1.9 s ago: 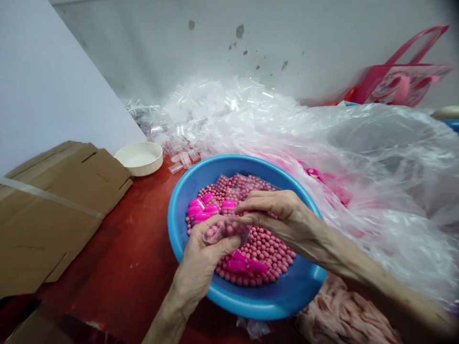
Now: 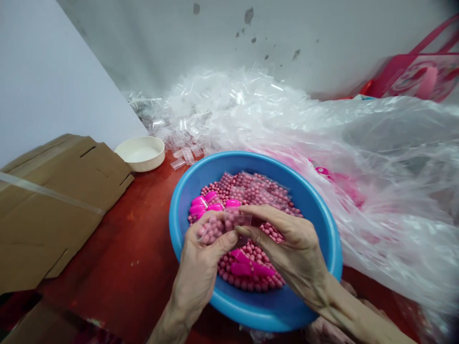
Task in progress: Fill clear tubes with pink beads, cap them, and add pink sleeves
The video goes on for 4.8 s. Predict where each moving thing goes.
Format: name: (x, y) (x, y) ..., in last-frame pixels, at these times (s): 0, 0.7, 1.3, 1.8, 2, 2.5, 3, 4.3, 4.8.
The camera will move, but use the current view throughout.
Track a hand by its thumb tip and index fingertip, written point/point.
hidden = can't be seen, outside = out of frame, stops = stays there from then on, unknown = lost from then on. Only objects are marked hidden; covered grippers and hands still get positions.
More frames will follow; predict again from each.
clear tube of pink beads: (237, 225) (238, 226) (233, 223) (232, 223) (229, 224) (231, 229) (250, 257) (252, 254) (257, 260)
clear tube of pink beads: (210, 230) (212, 234) (206, 231) (206, 231) (203, 232) (204, 235) (218, 259) (224, 247) (230, 250)
bright pink flip-top cap: (241, 262) (241, 262) (241, 262) (248, 252) (250, 248) (265, 219) (255, 235) (256, 233) (262, 244)
left hand: (242, 230)/(235, 218) (240, 233)/(234, 220) (236, 226)/(231, 214) (235, 225)/(229, 212) (233, 224)/(228, 213) (234, 228)/(229, 215) (254, 251)/(250, 244) (257, 248)/(260, 245) (262, 252)/(262, 257)
right hand: (241, 226)/(234, 212) (245, 229)/(244, 224) (258, 218)/(253, 207) unknown

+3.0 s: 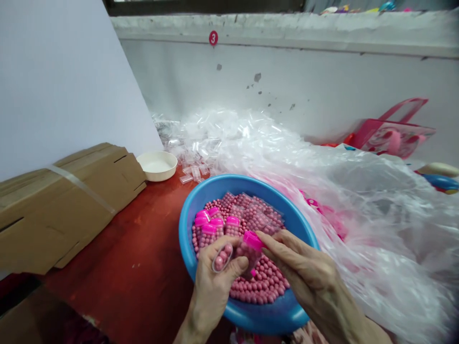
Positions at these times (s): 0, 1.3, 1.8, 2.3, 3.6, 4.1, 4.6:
clear tube of pink beads: (222, 258) (227, 250) (232, 253) (227, 251) (228, 257) (233, 261) (235, 268)
bright pink flip-top cap: (253, 241) (247, 233) (250, 238) (247, 238) (261, 228) (253, 238) (247, 240)
left hand: (251, 254)/(248, 249) (254, 251)/(256, 251) (257, 256)/(257, 261) (252, 247)/(255, 253) (257, 264)/(256, 249) (258, 257)/(260, 251) (251, 260)/(256, 263)
right hand: (270, 252)/(251, 231) (269, 252)/(257, 229) (274, 262)/(262, 240) (251, 269)/(251, 232) (272, 241)/(266, 227) (270, 255)/(253, 235) (281, 265)/(260, 238)

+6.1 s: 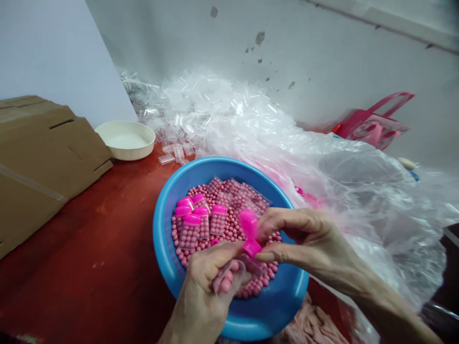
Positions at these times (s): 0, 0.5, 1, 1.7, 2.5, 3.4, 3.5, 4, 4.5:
clear tube of pink beads: (251, 265) (250, 258) (246, 259) (241, 261) (244, 269) (241, 271) (244, 270) (239, 260) (235, 256)
clear tube of pink beads: (229, 279) (225, 270) (225, 276) (226, 287) (220, 277) (211, 264) (213, 262) (209, 246) (204, 241)
bright pink flip-top cap: (250, 239) (255, 224) (248, 240) (242, 242) (244, 248) (240, 246) (243, 246) (236, 234) (233, 231)
left hand: (244, 267)/(260, 252) (250, 266)/(247, 244) (238, 263)/(246, 252) (236, 271)/(242, 251) (246, 273)/(250, 268) (245, 263)/(236, 269) (248, 266)/(233, 272) (240, 246)/(227, 248) (235, 238)/(226, 231)
right hand: (256, 253)/(260, 250) (259, 237)/(253, 237) (259, 249)/(251, 246) (253, 249)/(241, 261) (271, 265)/(242, 250) (234, 297)/(248, 234) (235, 291)/(249, 235) (227, 263)/(238, 227) (221, 263)/(236, 221)

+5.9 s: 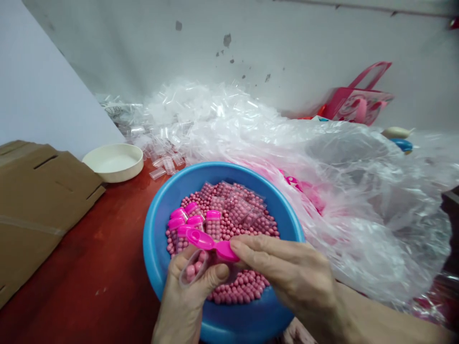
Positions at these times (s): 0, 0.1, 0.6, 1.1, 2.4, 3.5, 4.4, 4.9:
clear tube of pink beads: (227, 269) (227, 272) (221, 273) (218, 270) (237, 283) (232, 269) (236, 284) (234, 286)
clear tube of pink beads: (195, 267) (195, 265) (192, 256) (189, 252) (212, 278) (205, 270) (211, 270) (214, 273)
bright pink flip-top cap: (219, 247) (218, 247) (220, 243) (215, 240) (247, 267) (237, 254) (237, 257) hidden
left hand: (231, 261)/(209, 256) (233, 264)/(209, 256) (219, 249)/(208, 245) (215, 244)/(206, 245) (253, 287)/(237, 263) (244, 268)/(232, 258) (246, 270)/(235, 276) (245, 270)/(226, 287)
right hand: (248, 260)/(221, 249) (247, 263)/(221, 253) (221, 281)/(225, 231) (217, 281)/(218, 234) (256, 267)/(233, 269) (243, 253)/(238, 265) (222, 292)/(233, 275) unknown

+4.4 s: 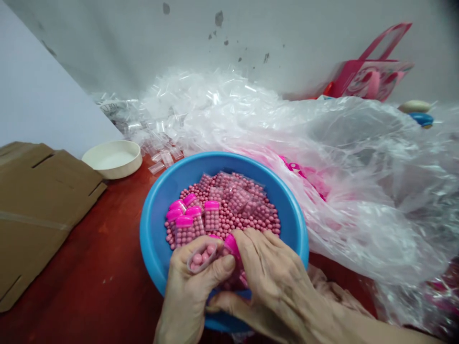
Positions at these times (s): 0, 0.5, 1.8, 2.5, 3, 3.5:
clear tube of pink beads: (229, 270) (227, 273) (229, 271) (221, 257) (227, 258) (233, 227)
clear tube of pink beads: (203, 257) (207, 260) (202, 254) (196, 247) (204, 251) (198, 244)
bright pink flip-top cap: (232, 245) hidden (227, 240) (226, 232) (231, 236) (243, 210)
left hand: (239, 256)/(228, 263) (238, 257)/(220, 273) (232, 251)/(223, 231) (226, 238)/(217, 223) (234, 247)/(219, 225) (216, 237)/(210, 225)

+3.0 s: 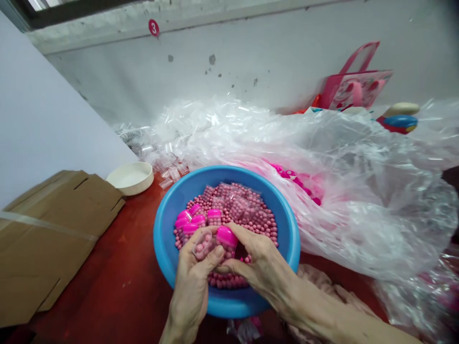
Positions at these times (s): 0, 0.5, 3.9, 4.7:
clear tube of pink beads: (224, 253) (228, 227) (270, 302) (246, 257)
clear tube of pink beads: (204, 247) (199, 242) (240, 288) (223, 261)
bright pink flip-top cap: (227, 236) (235, 213) hidden (253, 240)
left hand: (227, 243)/(216, 226) (213, 235)/(209, 228) (269, 312)/(252, 289) (241, 261)/(235, 256)
right hand: (222, 261)/(218, 240) (228, 218)/(227, 220) (253, 247)/(260, 276) (237, 234)/(233, 243)

